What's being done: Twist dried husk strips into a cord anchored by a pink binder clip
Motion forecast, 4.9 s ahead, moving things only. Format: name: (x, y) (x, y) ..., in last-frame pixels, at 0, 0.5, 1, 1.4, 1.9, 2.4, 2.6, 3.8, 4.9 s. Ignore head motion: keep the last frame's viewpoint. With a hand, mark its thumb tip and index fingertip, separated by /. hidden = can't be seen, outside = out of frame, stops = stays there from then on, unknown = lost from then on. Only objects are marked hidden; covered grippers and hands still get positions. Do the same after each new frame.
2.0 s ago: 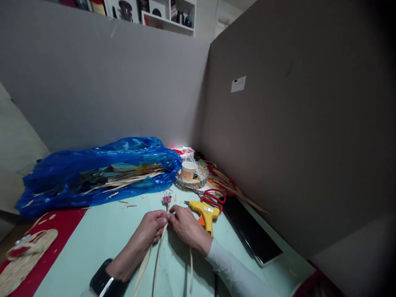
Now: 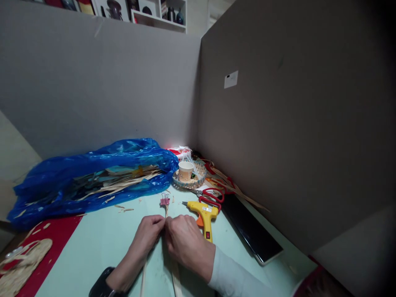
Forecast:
braided dried husk strips: (166, 218) (163, 227) (164, 229) (169, 225) (168, 226) (168, 224) (169, 226) (167, 231) (167, 228)
left hand: (169, 222)/(162, 231) (171, 222)/(166, 229) (165, 225)/(164, 236) (172, 243)/(180, 242) (165, 218)/(164, 217) (170, 218)/(167, 226) (171, 221)/(168, 228) (173, 221)/(172, 226) (171, 247)/(173, 255)
right hand: (170, 232)/(169, 233) (168, 219)/(167, 220) (170, 220)/(172, 233) (172, 226)/(165, 232) (169, 226)/(167, 236) (170, 222)/(170, 228) (175, 225)/(172, 231) (172, 217)/(169, 225) (171, 227)/(167, 234)

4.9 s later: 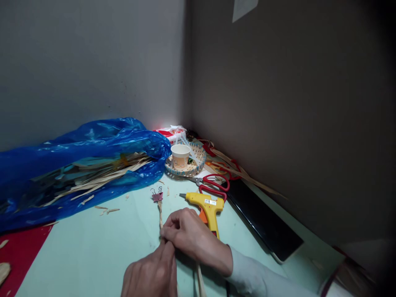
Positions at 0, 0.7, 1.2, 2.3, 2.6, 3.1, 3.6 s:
braided dried husk strips: (161, 231) (161, 234) (161, 231) (145, 225) (142, 223) (145, 220) (143, 225)
left hand: (169, 254)/(172, 260) (172, 223)/(167, 235) (166, 220)/(158, 234) (149, 214)/(143, 227) (146, 211)/(140, 225) (148, 207)/(144, 218) (151, 211)/(153, 214)
right hand: (167, 230)/(163, 239) (169, 224)/(165, 237) (173, 208)/(171, 211) (157, 188)/(160, 190) (158, 188)/(161, 190) (161, 187)/(158, 191) (163, 190)/(161, 189)

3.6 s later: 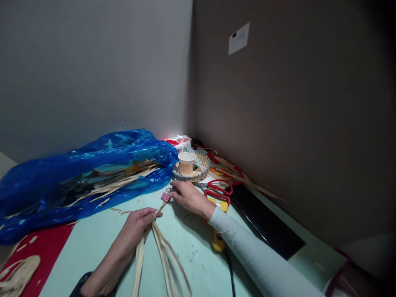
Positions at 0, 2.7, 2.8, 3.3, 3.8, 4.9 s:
braided dried husk strips: (154, 224) (172, 231) (172, 231) (170, 231) (171, 237) (168, 242)
left hand: (162, 212)/(163, 215) (175, 229)/(171, 244) (176, 231)/(170, 248) (174, 227)/(170, 249) (174, 228)/(169, 249) (176, 240)/(173, 244)
right hand: (172, 193)/(170, 192) (178, 227)/(185, 239) (178, 226)/(186, 238) (175, 248)/(175, 258) (176, 235)/(181, 240) (171, 235)/(174, 247)

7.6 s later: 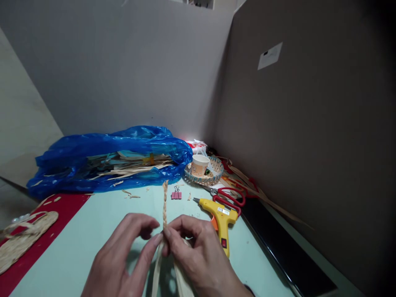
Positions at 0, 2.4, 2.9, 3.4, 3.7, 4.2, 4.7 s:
braided dried husk strips: (165, 229) hidden hidden hidden (154, 208) (158, 209) (164, 204)
right hand: (165, 227)/(162, 247) (180, 189)/(182, 190) (179, 193)/(177, 191) (177, 192)/(176, 189) (176, 192)/(177, 188) stops

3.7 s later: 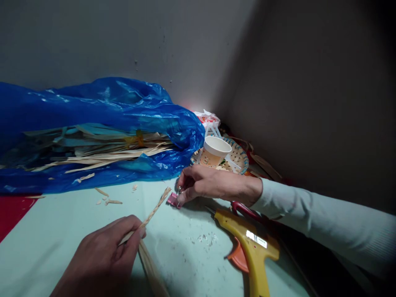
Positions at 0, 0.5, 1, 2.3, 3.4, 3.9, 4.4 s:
braided dried husk strips: (144, 225) (150, 224) (160, 219) (163, 224) (176, 253) (177, 242) (179, 246)
left hand: (145, 226)/(140, 243) (149, 225)/(147, 240) (161, 216)/(159, 232) (175, 223)/(173, 222) (175, 248)/(169, 272) (171, 288)/(184, 264) (190, 257)/(182, 240)
right hand: (179, 202)/(181, 194) (180, 196)/(181, 193) (178, 196)/(181, 193) (178, 197)/(178, 190) (183, 237)/(179, 248) (188, 248)/(177, 267) (188, 246)/(175, 251)

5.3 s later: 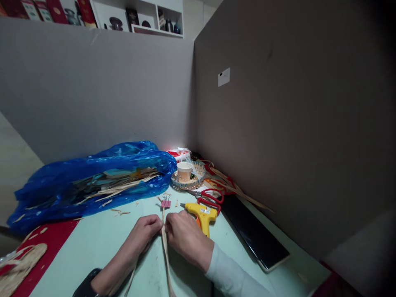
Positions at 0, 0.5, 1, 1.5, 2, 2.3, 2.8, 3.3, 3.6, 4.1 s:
left hand: (167, 221)/(159, 231) (163, 223)/(158, 236) (166, 224)/(162, 232) (160, 228)/(157, 246) (167, 246)/(174, 254) (172, 253)/(176, 262) (167, 226)/(167, 223) (162, 227)/(160, 229) (165, 226)/(159, 233) (163, 229)/(159, 235)
right hand: (171, 225)/(169, 230) (163, 253)/(158, 249) (163, 223)/(162, 232) (167, 225)/(168, 238) (168, 225)/(165, 238) (165, 226)/(161, 238) (166, 228)/(162, 240) (169, 228)/(168, 232) (171, 227)/(170, 237) (168, 239)/(164, 239)

